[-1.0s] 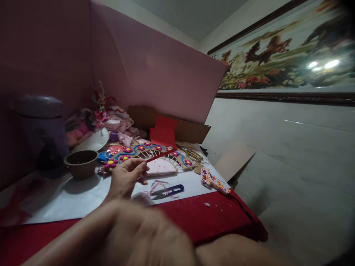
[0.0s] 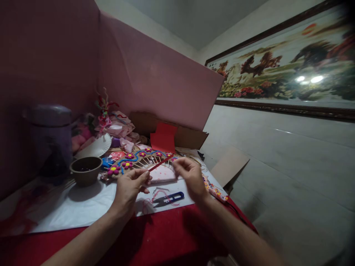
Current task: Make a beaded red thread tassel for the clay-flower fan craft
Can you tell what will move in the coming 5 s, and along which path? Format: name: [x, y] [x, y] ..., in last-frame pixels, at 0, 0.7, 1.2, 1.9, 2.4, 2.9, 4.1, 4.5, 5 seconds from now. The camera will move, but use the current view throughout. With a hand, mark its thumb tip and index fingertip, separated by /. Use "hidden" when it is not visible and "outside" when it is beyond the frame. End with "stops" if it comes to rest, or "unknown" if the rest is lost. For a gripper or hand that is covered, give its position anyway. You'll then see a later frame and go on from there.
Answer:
red paper strip: [160, 163] [157, 160] stops
floral patterned glue gun: [214, 191] [214, 191] [214, 191] [214, 191] [208, 185] [210, 184] [241, 163] [254, 162] [282, 159]
left hand: [153, 172]/[150, 174] [150, 168]/[145, 172] [150, 171]/[145, 171] [145, 174]/[146, 170] stops
right hand: [174, 166]/[171, 168] [190, 154]/[189, 155] [190, 161]/[191, 159] [216, 168]/[212, 166] [212, 188]/[215, 187] [212, 190]/[215, 188] [237, 170]/[235, 172] [251, 166]/[246, 170] [271, 162]/[268, 171]

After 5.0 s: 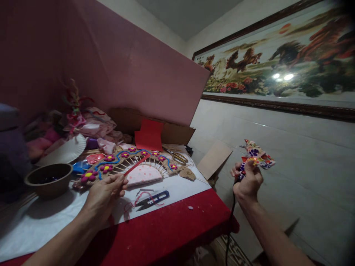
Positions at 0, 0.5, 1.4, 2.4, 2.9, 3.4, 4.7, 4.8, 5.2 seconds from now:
red paper strip: [136, 165] [141, 171] [134, 163] [133, 163] [140, 172] [143, 170] [179, 169] [179, 171] [182, 174]
floral patterned glue gun: [257, 156] [223, 166] [210, 167] [207, 176] [217, 172] [227, 168] [191, 187] stops
left hand: [125, 180]/[125, 178] [131, 183]/[127, 181] [122, 177]/[124, 172] [122, 177]/[122, 174] [128, 182]/[126, 180] [134, 180]/[129, 181] [171, 178]/[167, 179] [171, 179]/[167, 180] [172, 180]/[168, 183]
right hand: [247, 159]/[245, 167] [221, 170]/[218, 178] [205, 172]/[210, 172] [207, 186]/[209, 180] [212, 178]/[215, 177] [215, 173]/[218, 175] [192, 197]/[188, 190] [190, 198]/[186, 191] [189, 198]/[184, 187]

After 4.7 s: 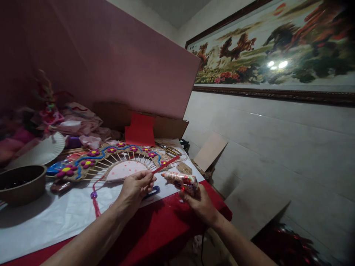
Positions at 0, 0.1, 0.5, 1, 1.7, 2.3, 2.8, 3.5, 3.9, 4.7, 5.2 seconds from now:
red paper strip: [166, 164] [166, 166] [170, 169] [172, 170] [168, 168] [168, 170] [168, 170] [171, 170] [169, 170] stops
left hand: [157, 174]/[154, 175] [157, 175]/[153, 176] [158, 176]/[155, 179] [159, 177]/[156, 181] [159, 178]/[157, 181] [160, 178]/[157, 182] [159, 178]/[157, 183] [161, 180]/[157, 182] stops
right hand: [179, 192]/[176, 185] [177, 193]/[174, 186] [175, 193]/[172, 182] [174, 194]/[170, 184] [174, 195]/[172, 184] [174, 194]/[171, 183] [174, 195]/[171, 186] [173, 196]/[170, 188] [174, 195]/[170, 184] [173, 196]/[170, 187] [177, 195]/[173, 185]

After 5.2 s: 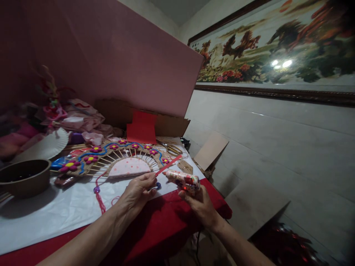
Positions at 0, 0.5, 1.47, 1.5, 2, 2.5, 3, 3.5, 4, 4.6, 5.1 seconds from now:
red paper strip: [169, 166] [167, 165] [171, 166] [171, 167] [174, 169] [173, 170] [173, 171] [173, 171] [173, 170] [174, 171] [174, 173]
floral patterned glue gun: [184, 181] [207, 163] [187, 174] [192, 178] stops
right hand: [178, 191]/[174, 181] [202, 167]/[201, 166] [190, 174]/[187, 167] [186, 175]/[183, 169] [162, 174]/[163, 180] [161, 175]/[159, 182] stops

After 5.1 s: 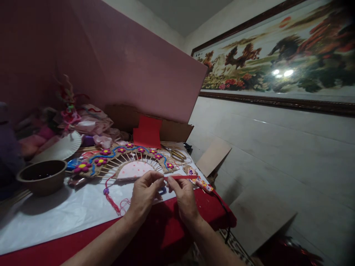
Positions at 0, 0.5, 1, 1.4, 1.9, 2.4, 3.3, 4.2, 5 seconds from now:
red paper strip: [182, 177] [182, 176] [184, 177] [182, 174] [181, 174] [178, 170] [174, 171] [169, 164] [156, 158]
left hand: [167, 178]/[163, 179] [165, 182]/[166, 180] [167, 183]/[167, 182] [165, 182]/[166, 183] [167, 183]/[167, 183] [169, 181]/[166, 182] [168, 181]/[165, 186] [162, 174]/[159, 177] [152, 168]/[150, 172]
right hand: [169, 176]/[168, 186] [171, 176]/[171, 187] [170, 177]/[171, 188] [168, 181]/[169, 187] [169, 182]/[168, 186] [168, 181]/[167, 184] [167, 183]/[165, 186] [177, 165]/[175, 167] [176, 150]/[177, 147]

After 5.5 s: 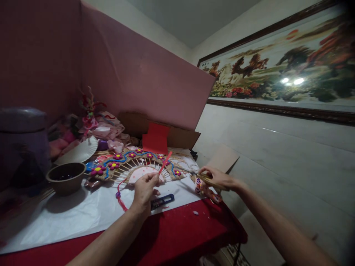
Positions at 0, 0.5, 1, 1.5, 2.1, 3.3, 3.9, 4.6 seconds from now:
red paper strip: [165, 163] [168, 163] [173, 165] [173, 165] [174, 166] hidden hidden hidden
gold-handled scissors: [202, 177] [198, 199] [195, 199] [194, 199] [194, 200] [195, 201] [185, 204] hidden
left hand: [162, 173]/[160, 178] [165, 173]/[162, 178] [168, 176]/[166, 179] [169, 176]/[165, 180] [169, 176]/[166, 181] [169, 176]/[166, 181] [170, 177]/[166, 182] [174, 181]/[173, 184]
right hand: [201, 184]/[198, 176] [195, 210]/[191, 198] [189, 209]/[188, 199] [190, 210]/[187, 200] [189, 209]/[187, 201] [191, 212]/[195, 204] [187, 207]/[187, 202] [177, 185]/[172, 185]

